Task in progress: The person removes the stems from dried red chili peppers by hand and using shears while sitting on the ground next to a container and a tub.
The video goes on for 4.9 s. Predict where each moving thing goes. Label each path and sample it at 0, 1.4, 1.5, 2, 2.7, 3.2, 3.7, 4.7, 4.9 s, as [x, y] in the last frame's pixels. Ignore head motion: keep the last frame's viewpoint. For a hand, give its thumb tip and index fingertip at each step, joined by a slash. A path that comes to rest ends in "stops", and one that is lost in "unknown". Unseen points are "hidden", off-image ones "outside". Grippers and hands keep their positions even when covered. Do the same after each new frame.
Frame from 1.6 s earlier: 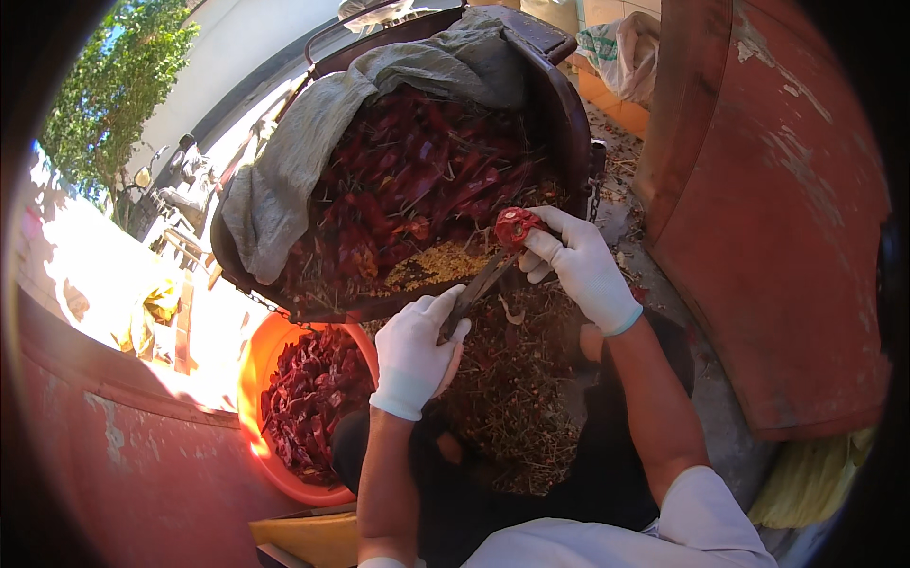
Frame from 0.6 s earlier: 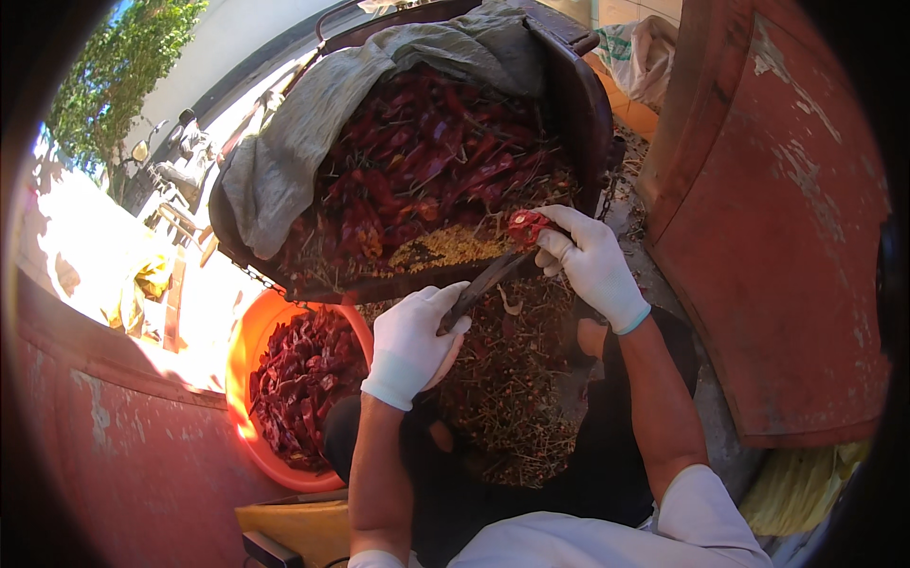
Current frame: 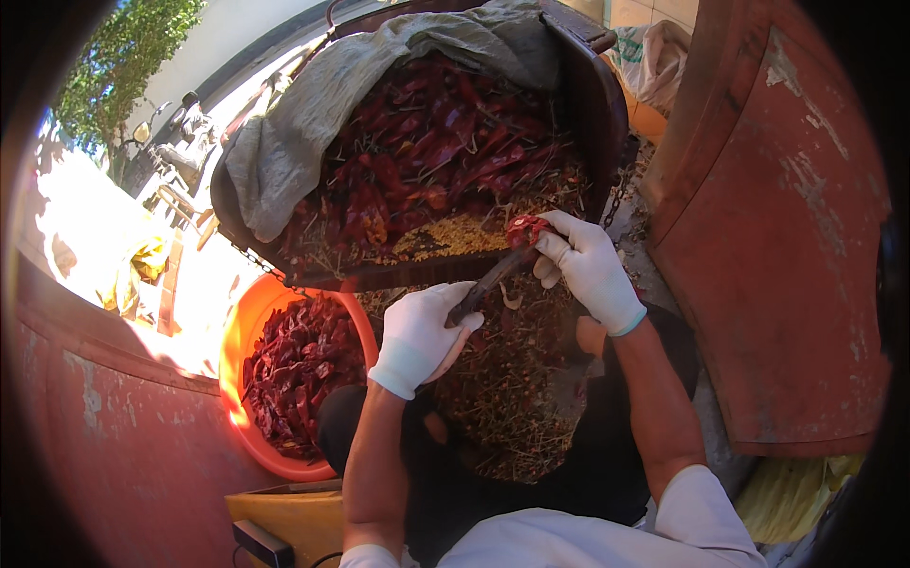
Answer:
shears with pink handles: [462, 307] [467, 278] [464, 280] [440, 271] [412, 283] [440, 242] [447, 238] stops
wrinkled dried red chili: [526, 233] [499, 260] [496, 263] [492, 276] [530, 239] [541, 228] [498, 243] hidden hidden
left hand: [481, 320]/[471, 285] [486, 276]/[472, 267] [485, 280]/[471, 272] [468, 268]/[472, 273] [433, 287]/[413, 269] [440, 252]/[427, 229] [474, 249]/[455, 216] [374, 238]/[368, 220] [418, 223]/[416, 206]
right hand: [540, 233]/[528, 228] [504, 268]/[502, 261] [503, 271]/[503, 262] [500, 273]/[494, 277] [545, 222]/[532, 236] [559, 209]/[542, 213] [509, 243]/[503, 241] [514, 200]/[483, 179] [502, 201]/[486, 191]

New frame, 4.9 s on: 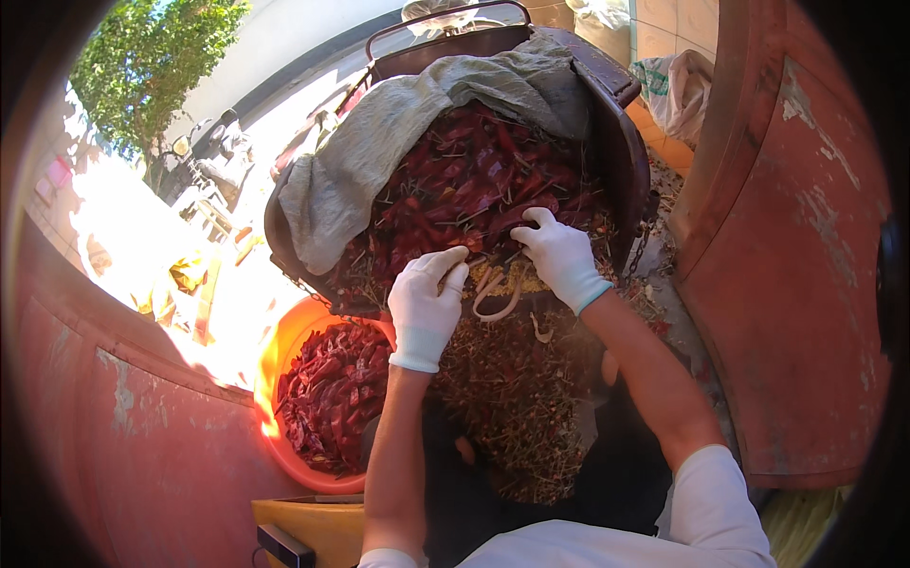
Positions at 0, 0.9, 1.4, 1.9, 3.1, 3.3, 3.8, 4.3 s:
bunch of dried red chilies: hidden [499, 268] [493, 300] [453, 320] [488, 297] [491, 292] [490, 304] [481, 307]
left hand: [460, 268]/[458, 251] [517, 277]/[498, 243] [487, 283]/[493, 269] [453, 292]/[457, 267] [509, 296]/[497, 287] [507, 290]/[505, 291] [513, 297]/[506, 304] [495, 300]/[498, 297]
right hand: [536, 245]/[522, 235] [513, 255]/[514, 245] [533, 234]/[524, 237] [549, 244]/[527, 234] [508, 266]/[499, 267] [516, 259]/[504, 259] [501, 276]/[496, 269] [540, 223]/[526, 225]

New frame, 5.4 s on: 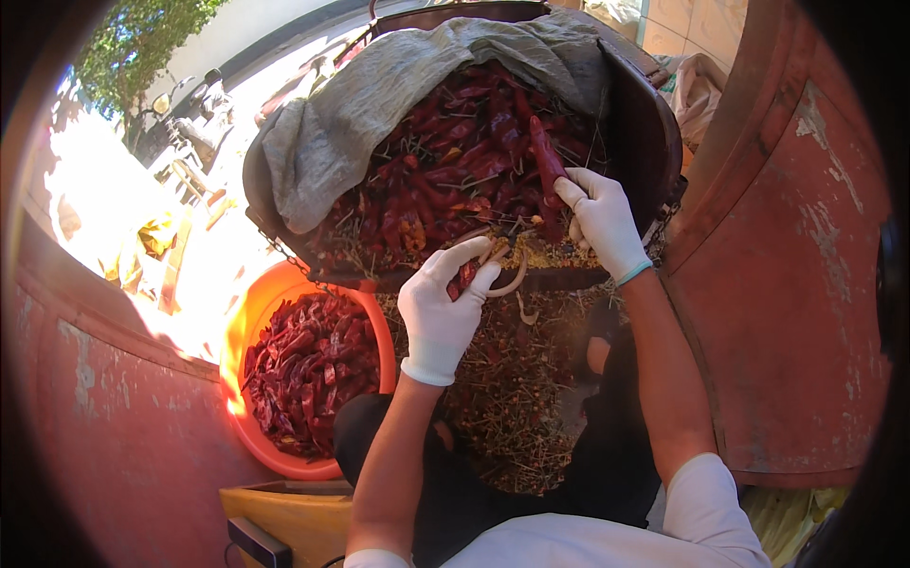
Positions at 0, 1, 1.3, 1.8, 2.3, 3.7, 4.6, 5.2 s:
bunch of dried red chilies: [462, 277] [483, 278] [493, 288] [484, 283] [476, 286] [411, 283] [406, 322] [440, 317]
long dried red chili: [547, 160] [501, 267] [499, 281] [501, 270] [492, 277] hidden hidden hidden
left hand: [495, 266]/[483, 242] [520, 287]/[484, 255] [516, 289]/[496, 264] [513, 279]/[504, 271] [504, 279]/[500, 277] [388, 238]/[407, 234] [366, 240]/[393, 248] [434, 236]/[437, 239]
right hand: [562, 184]/[555, 180] [510, 263]/[504, 247] [509, 269]/[515, 259] [521, 231]/[524, 264] [513, 263]/[499, 252] [676, 238]/[667, 230] [536, 352]/[521, 341] [549, 344]/[542, 335]

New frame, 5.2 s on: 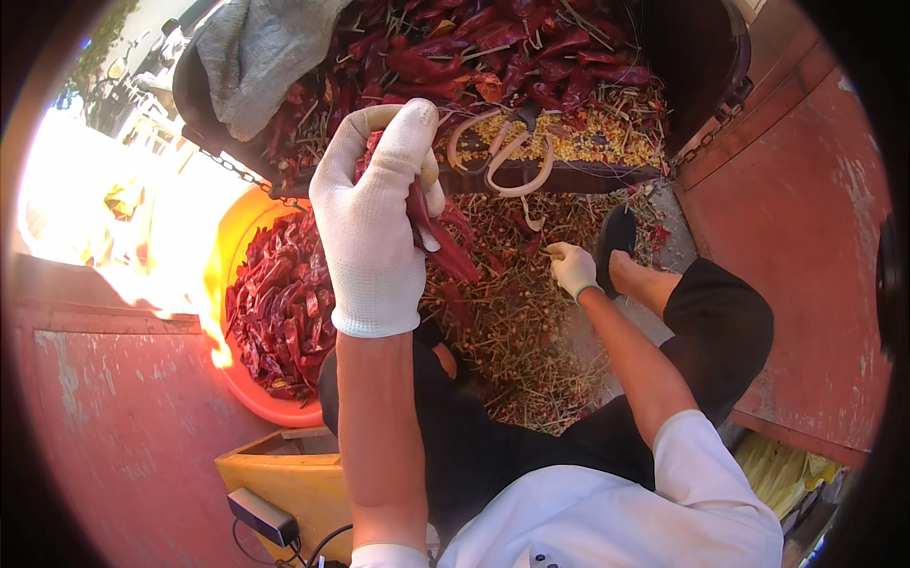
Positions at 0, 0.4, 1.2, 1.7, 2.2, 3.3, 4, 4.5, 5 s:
bunch of dried red chilies: [434, 234] [430, 232] [432, 214] [401, 238] [400, 233] [484, 209] [502, 217] [491, 205] hidden
dark red chili with stem: hidden hidden hidden hidden hidden [572, 210] [558, 218] [561, 206] [580, 177]
left hand: [417, 113]/[422, 122] [387, 126]/[399, 135] [353, 163]/[390, 145] [343, 139]/[371, 133] [343, 143]/[372, 137] [531, 193]/[508, 151] [508, 220]/[504, 195] [522, 204]/[521, 189] [249, 235]/[224, 225]
right hand: [555, 257]/[547, 246] [538, 267]/[524, 253] [520, 234]/[527, 228] [511, 247]/[507, 235] [464, 265]/[466, 255] [548, 215]/[540, 213] [529, 211]/[536, 186] [579, 152]/[559, 155] [562, 172]/[556, 165]

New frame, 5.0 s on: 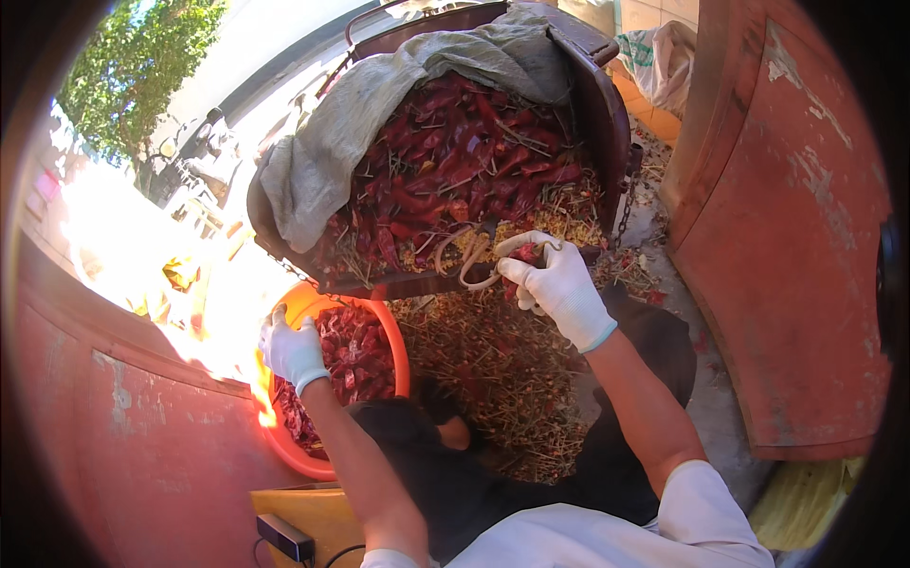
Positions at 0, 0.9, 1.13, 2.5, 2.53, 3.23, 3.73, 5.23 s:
dark red chili with stem: [519, 264] [483, 280] [479, 293] hidden hidden hidden hidden hidden
handful of dried red chilies: hidden hidden hidden [486, 292] [486, 294] [432, 297] [392, 299] [399, 305]
left hand: [304, 314]/[285, 304] [486, 290]/[475, 272] [483, 295]/[476, 279] [503, 294]/[479, 258] [509, 296]/[482, 259] [501, 303]/[489, 291] [347, 262]/[390, 252] [437, 300]/[430, 273]
right hand: [503, 264]/[503, 259] [494, 287]/[505, 274] [492, 288]/[506, 282] [502, 266]/[499, 262] [502, 267]/[498, 263] [493, 284]/[492, 277] [501, 305]/[487, 300] [484, 353]/[473, 339]

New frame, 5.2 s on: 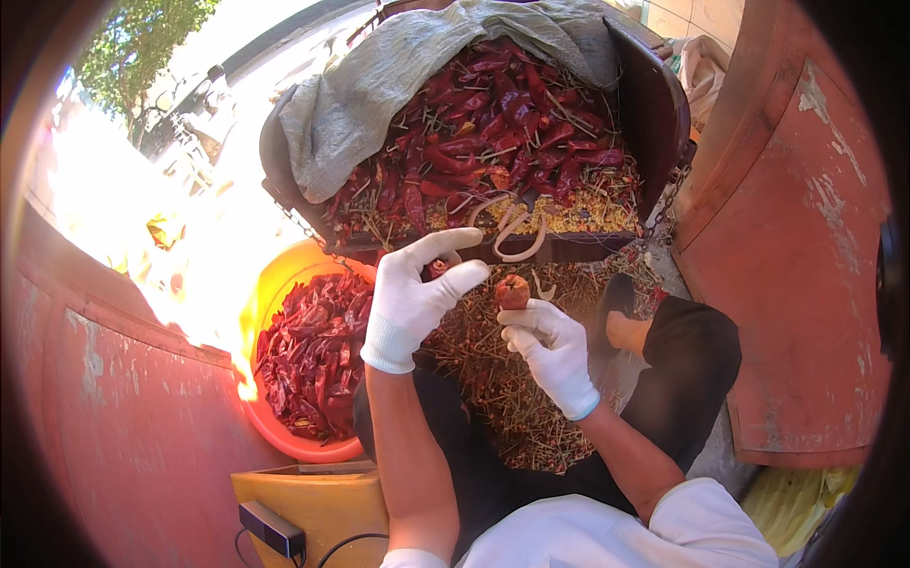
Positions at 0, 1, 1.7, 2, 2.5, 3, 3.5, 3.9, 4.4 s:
handful of dried red chilies: [437, 270] [401, 288] [406, 276] [431, 275] [421, 285] [420, 290] [419, 289] [463, 266] [479, 271]
orange-red dried chili: [512, 294] [376, 243] hidden hidden hidden hidden hidden hidden hidden
small pointed red chili: hidden hidden [496, 308] [483, 289] [417, 251] [411, 257] hidden hidden hidden
small dried red chili: hidden hidden hidden hidden hidden hidden [495, 316] [518, 247] [494, 250]
left hand: [487, 266]/[472, 238] [395, 249]/[392, 212] [437, 244]/[432, 247] [469, 263]/[455, 247] [422, 228]/[422, 219] [411, 229]/[413, 225] [415, 232]/[423, 231] [504, 263]/[497, 234] [477, 230]/[478, 234]
right hand: [513, 332]/[503, 316] [522, 352]/[508, 336] [509, 321]/[508, 311] [499, 309]/[493, 289] [483, 366]/[475, 362] [491, 379]/[488, 369] [497, 321]/[485, 310] [524, 254]/[509, 243] [506, 252]/[500, 237]

